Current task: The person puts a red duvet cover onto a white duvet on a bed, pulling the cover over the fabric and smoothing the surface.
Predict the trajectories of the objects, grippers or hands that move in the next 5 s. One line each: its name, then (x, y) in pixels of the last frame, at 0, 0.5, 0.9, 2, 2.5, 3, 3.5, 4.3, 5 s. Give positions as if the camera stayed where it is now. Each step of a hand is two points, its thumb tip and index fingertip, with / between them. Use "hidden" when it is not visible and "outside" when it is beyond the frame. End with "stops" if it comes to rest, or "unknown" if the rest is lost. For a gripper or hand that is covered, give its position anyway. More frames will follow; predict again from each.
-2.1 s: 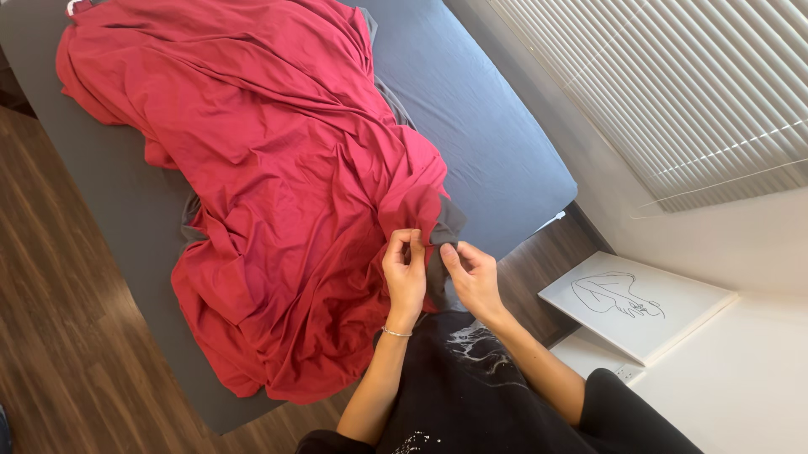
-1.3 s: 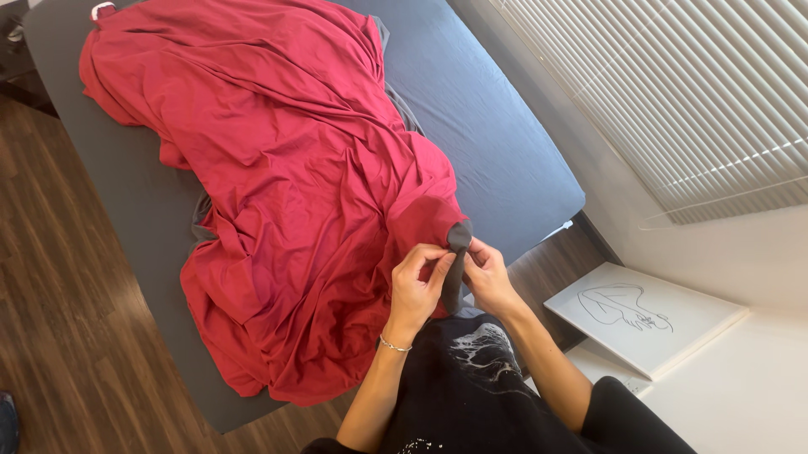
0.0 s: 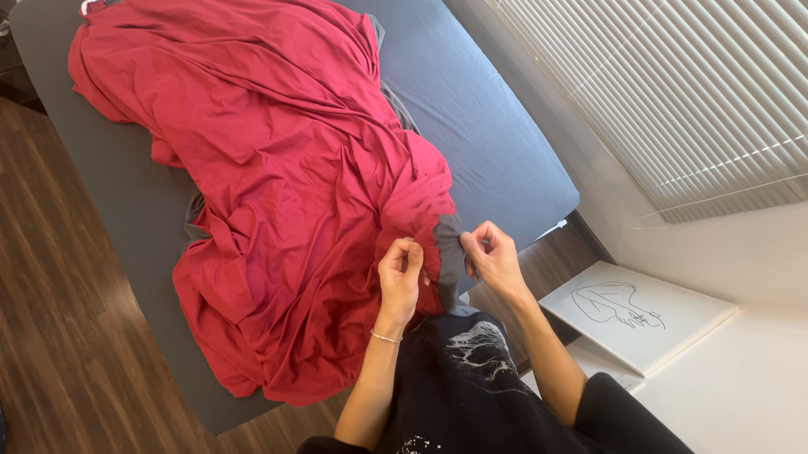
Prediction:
red and grey covered duvet: (280, 187) (268, 190) (295, 245) (390, 258) (399, 259) (399, 261) (403, 261) (367, 286) (367, 272)
left hand: (419, 245)/(423, 254) (425, 239)/(427, 246) (407, 314)/(426, 323) (409, 323)/(419, 311) (405, 343)/(416, 326) (403, 340)/(412, 326) (392, 343)/(397, 325) (339, 413)/(339, 398) (306, 411)/(302, 392)
right hand: (461, 233)/(467, 243) (439, 251)/(443, 249) (479, 184)/(464, 178) (630, 158)/(596, 139) (683, 163)/(646, 146) (685, 170)/(648, 152) (700, 177)/(674, 157) (589, 215)/(583, 218) (629, 186)/(611, 186)

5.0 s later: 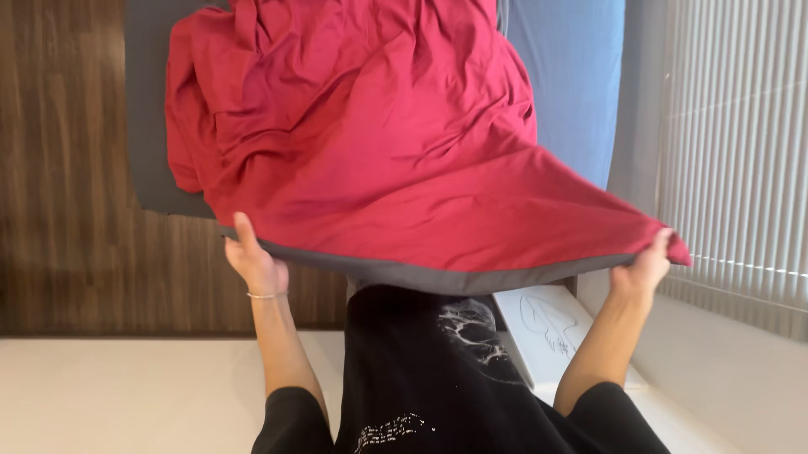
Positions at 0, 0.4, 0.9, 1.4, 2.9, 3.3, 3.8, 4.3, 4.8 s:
red and grey covered duvet: (372, 139) (366, 130) (367, 120) outside (334, 16) outside (313, 20) (300, 40) outside
left hand: (237, 222)/(244, 207) (217, 218)/(234, 203) (267, 245)/(284, 245) outside (250, 162)/(265, 170) (50, 52)/(60, 41) (264, 140)/(284, 144) (309, 163)/(325, 160) (209, 183)/(224, 157)
right hand: (667, 229)/(649, 221) (678, 224)/(662, 220) (554, 227)/(541, 225) (459, 139)/(466, 139) (568, 176)/(553, 177) (774, 31)/(760, 19) (504, 144)/(473, 167) (405, 128)/(391, 141) (430, 89)/(416, 92)

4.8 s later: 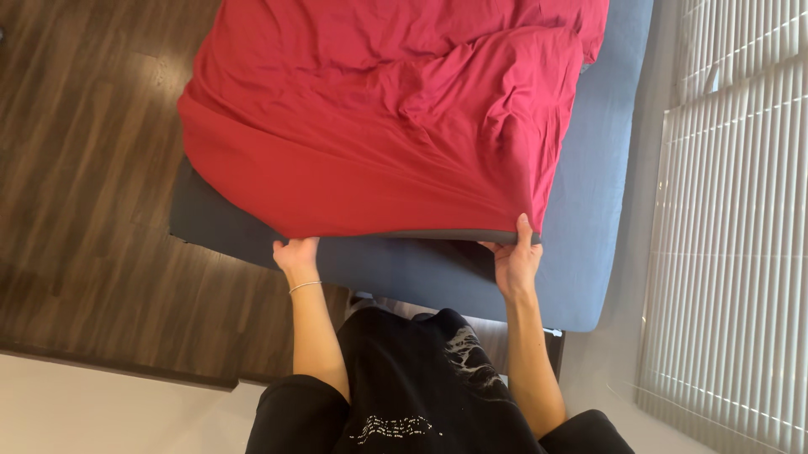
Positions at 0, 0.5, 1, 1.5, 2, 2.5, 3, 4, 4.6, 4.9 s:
red and grey covered duvet: (398, 107) (379, 76) (379, 104) (358, 76) (380, 111) (411, 109) (395, 103) (300, 85) (328, 91) (327, 93)
left hand: (275, 233)/(294, 211) (222, 159)/(213, 147) (285, 209)/(295, 203) (204, 120)/(182, 110) (265, 205)/(277, 206) (332, 228)/(341, 225) (246, 192)/(255, 180) (197, 204)/(191, 184) (213, 180)/(211, 172) (206, 170)/(211, 163)
right hand: (526, 216)/(509, 213) (567, 212)/(549, 201) (629, 227)/(607, 215) (630, 245)/(613, 236) (607, 252)/(596, 240) (381, 242)/(357, 252) (423, 209)/(417, 197) (224, 164)/(215, 178) (245, 191)/(233, 187) (240, 177)/(235, 187)

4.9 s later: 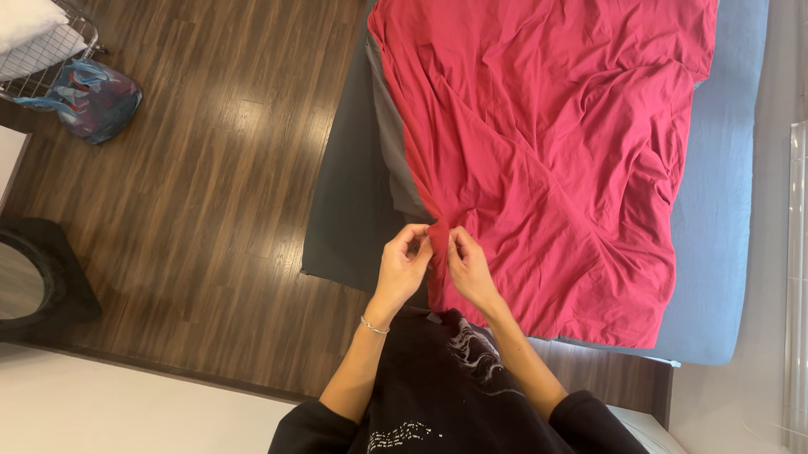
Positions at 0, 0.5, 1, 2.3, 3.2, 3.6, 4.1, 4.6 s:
red and grey covered duvet: (545, 164) (546, 163) (548, 162) (544, 164) (536, 156) (537, 160) (535, 157) (528, 166)
left hand: (433, 236)/(435, 229) (424, 235)/(428, 231) (413, 232)/(418, 236) (429, 247)/(416, 235) (411, 221)/(417, 225) (416, 217)/(418, 228) (429, 220)/(424, 221) (403, 247)/(402, 248)
right hand: (445, 237)/(440, 245) (449, 230)/(451, 245) (443, 231)/(449, 232) (438, 240)/(427, 245) (467, 235)/(450, 228) (460, 234)/(442, 228) (462, 222)/(445, 220) (425, 225)/(421, 223)

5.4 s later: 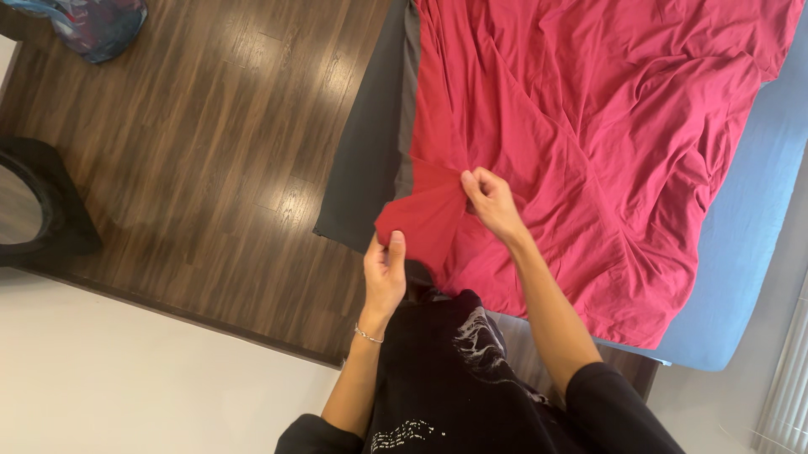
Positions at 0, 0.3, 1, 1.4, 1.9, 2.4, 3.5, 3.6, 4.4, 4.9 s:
red and grey covered duvet: (581, 151) (565, 158) (530, 213) (516, 227) (554, 207) (561, 204) (581, 202) (588, 199) (596, 206) (587, 147)
left hand: (395, 234)/(403, 222) (413, 231)/(416, 222) (390, 216)/(394, 222) (346, 244)/(345, 225) (236, 220)/(248, 199) (302, 222)/(333, 221) (467, 271)/(476, 291) (474, 280)/(483, 299) (391, 250)/(389, 271) (398, 229)/(401, 234)
right hand: (463, 172)/(469, 193) (422, 179)/(423, 192) (492, 296)/(470, 294) (527, 312)/(508, 296) (752, 334)/(728, 313) (644, 317)/(610, 303) (570, 310)/(551, 303) (590, 307)/(567, 289) (671, 361)/(660, 337) (633, 325)/(623, 327)

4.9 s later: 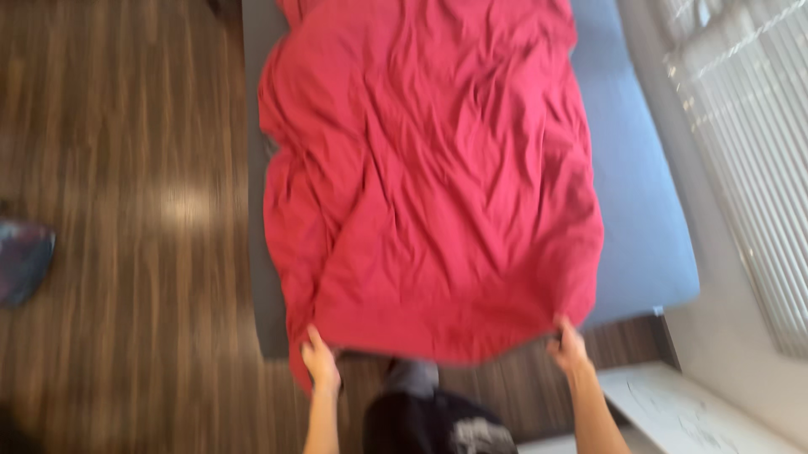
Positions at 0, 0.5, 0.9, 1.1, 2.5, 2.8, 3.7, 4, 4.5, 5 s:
red and grey covered duvet: (429, 177) (433, 24) outside (544, 129) (444, 68) (539, 9) (512, 190) (515, 197) (445, 205) (425, 217)
left hand: (307, 327)/(318, 327) (136, 19)/(165, 51) (55, 189)/(113, 189) (175, 311)/(201, 305) (237, 118)/(248, 141) (149, 110)/(164, 97) (378, 334)/(389, 347) (406, 352)/(418, 349) (348, 320)/(359, 310) (298, 321)/(308, 311)
right hand: (553, 305)/(552, 311) outside outside outside (642, 142)/(655, 150) outside (623, 319)/(602, 329) (481, 358)/(460, 365) (462, 307)/(446, 297) (491, 311)/(473, 301)

